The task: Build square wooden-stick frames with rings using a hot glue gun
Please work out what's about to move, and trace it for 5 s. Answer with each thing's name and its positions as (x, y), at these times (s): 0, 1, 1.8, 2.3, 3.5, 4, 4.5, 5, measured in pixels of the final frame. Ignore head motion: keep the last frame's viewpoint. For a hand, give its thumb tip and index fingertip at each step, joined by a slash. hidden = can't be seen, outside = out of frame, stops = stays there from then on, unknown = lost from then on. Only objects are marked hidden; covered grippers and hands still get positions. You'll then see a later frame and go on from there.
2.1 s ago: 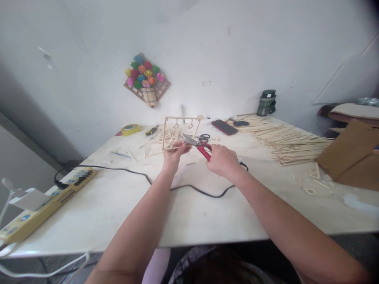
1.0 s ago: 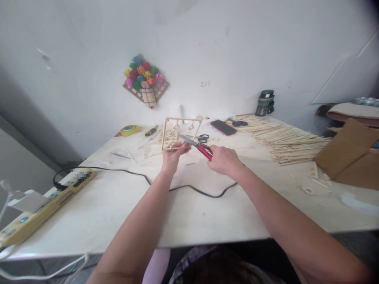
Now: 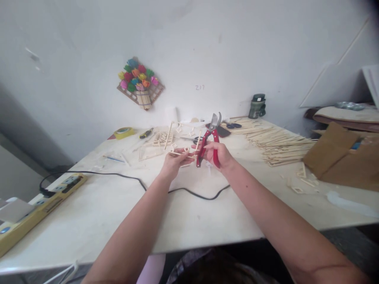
red-handled pruning shears: (210, 136) (201, 135) (190, 136) (199, 129) (186, 161) stops
square wooden-stick frame with rings: (184, 139) (189, 156) (186, 156) (176, 148) (178, 150) stops
left hand: (189, 153)/(188, 152) (173, 147)/(174, 148) (181, 151)/(180, 151) (167, 142)/(167, 146) (171, 144)/(170, 147) stops
right hand: (205, 148)/(200, 144) (205, 146)/(199, 146) (193, 146)/(191, 146) (197, 146)/(194, 140) (184, 169)/(184, 171) (182, 169)/(183, 170) stops

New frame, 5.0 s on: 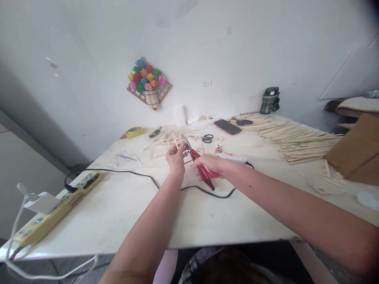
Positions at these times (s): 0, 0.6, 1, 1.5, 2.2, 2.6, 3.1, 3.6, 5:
red-handled pruning shears: (197, 159) (198, 159) (197, 158) (201, 159) (199, 157) (219, 141) (207, 150) (203, 144) (204, 142)
left hand: (184, 142)/(184, 145) (185, 142)/(185, 145) (185, 141)/(184, 144) (180, 142)/(179, 146) (178, 143)/(176, 145) (176, 143)/(177, 144) (182, 145)/(181, 145) (186, 145)/(186, 147) (187, 145)/(187, 147)
right hand: (193, 167)/(194, 166) (193, 168)/(194, 167) (194, 170)/(194, 168) (199, 171)/(201, 171) (196, 168)/(201, 170) (218, 152)/(220, 150) (214, 160)/(212, 149) (212, 155)/(212, 141) (213, 152)/(213, 138)

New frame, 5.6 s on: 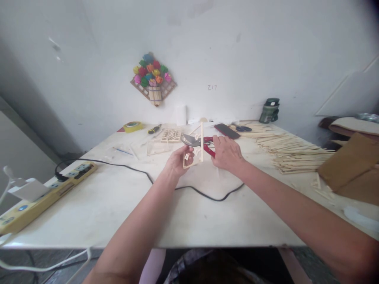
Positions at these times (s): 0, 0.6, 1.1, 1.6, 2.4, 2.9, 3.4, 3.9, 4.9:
red-handled pruning shears: (204, 144) (206, 144) (208, 144) (209, 146) (205, 145) (205, 144) (206, 144) (210, 144) (216, 143)
square wooden-stick frame with rings: (193, 146) (195, 147) (196, 148) (195, 148) (195, 147) (194, 147) (194, 147) (197, 147) (205, 147)
left hand: (188, 147)/(188, 147) (189, 147)/(189, 147) (187, 144)/(187, 145) (187, 144)/(187, 146) (188, 146)/(188, 148) (188, 147)/(188, 148) (189, 148)/(189, 147) (188, 143)/(188, 144) (195, 152)/(195, 146)

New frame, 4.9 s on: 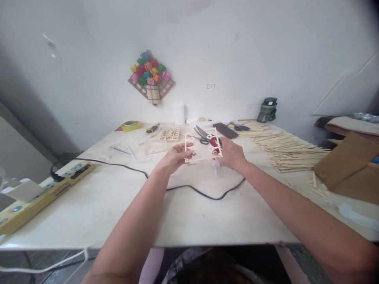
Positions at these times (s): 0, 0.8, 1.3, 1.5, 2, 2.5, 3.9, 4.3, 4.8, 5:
red-handled pruning shears: (214, 142) (213, 146) (208, 148) (207, 148) (207, 148) (207, 149) (210, 150) (214, 148) (215, 151) (218, 152)
square wooden-stick frame with rings: (203, 146) (195, 137) (194, 138) (194, 138) (195, 138) (194, 137) (197, 137) (192, 136) stops
left hand: (193, 151)/(192, 145) (191, 149)/(191, 150) (190, 150)/(187, 150) (189, 150)/(187, 150) (191, 151)/(188, 152) (191, 151)/(189, 152) stops
right hand: (216, 152)/(218, 143) (215, 158)/(214, 146) (214, 160)/(211, 146) (214, 159)/(212, 145) (213, 160)/(212, 146) (213, 161)/(211, 148) (215, 161)/(215, 150) (218, 160)/(217, 150) (217, 162)/(214, 153) (221, 163)/(218, 154)

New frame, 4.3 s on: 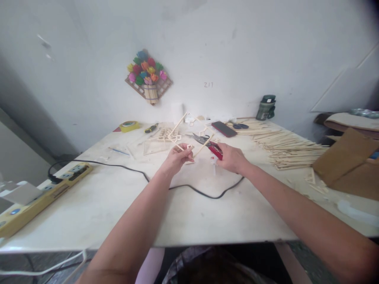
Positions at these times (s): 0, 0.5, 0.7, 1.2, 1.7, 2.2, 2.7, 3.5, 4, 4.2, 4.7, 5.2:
red-handled pruning shears: (213, 147) (213, 150) (216, 151) (222, 127) (219, 131) (216, 135) (228, 132) (214, 151) (210, 149) stops
square wooden-stick frame with rings: (191, 136) (190, 137) (190, 136) (195, 143) (195, 140) (192, 135) (186, 131) (204, 144) stops
right hand: (217, 159)/(216, 148) (216, 161)/(213, 152) (220, 161)/(217, 153) (217, 141)/(217, 135) (214, 141)/(212, 139) (206, 144)/(206, 142) (221, 145)/(220, 139) (219, 163)/(212, 152) (212, 161)/(209, 146) (214, 160)/(210, 145) (213, 160)/(213, 148) (214, 162)/(209, 148)

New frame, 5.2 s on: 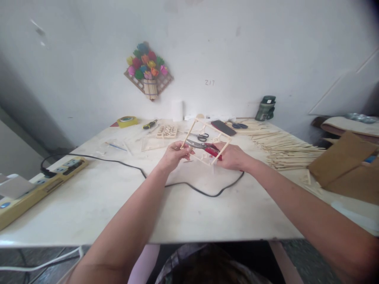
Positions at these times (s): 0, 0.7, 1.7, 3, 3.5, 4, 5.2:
red-handled pruning shears: (210, 148) (210, 149) (210, 149) (220, 145) (240, 147) (241, 151) (246, 152)
square wooden-stick frame with rings: (205, 141) (206, 141) (206, 142) (202, 140) (197, 140) (190, 136) (186, 133)
left hand: (191, 150)/(189, 150) (191, 149)/(189, 149) (191, 150)/(189, 149) (188, 147)/(186, 146) (187, 146)/(184, 147) (183, 144)/(180, 144) (181, 144)/(177, 144)
right hand: (213, 160)/(208, 146) (214, 161)/(210, 150) (215, 160)/(213, 148) (225, 156)/(221, 143) (235, 152)/(240, 145) (236, 156)/(243, 151) (226, 162)/(226, 159)

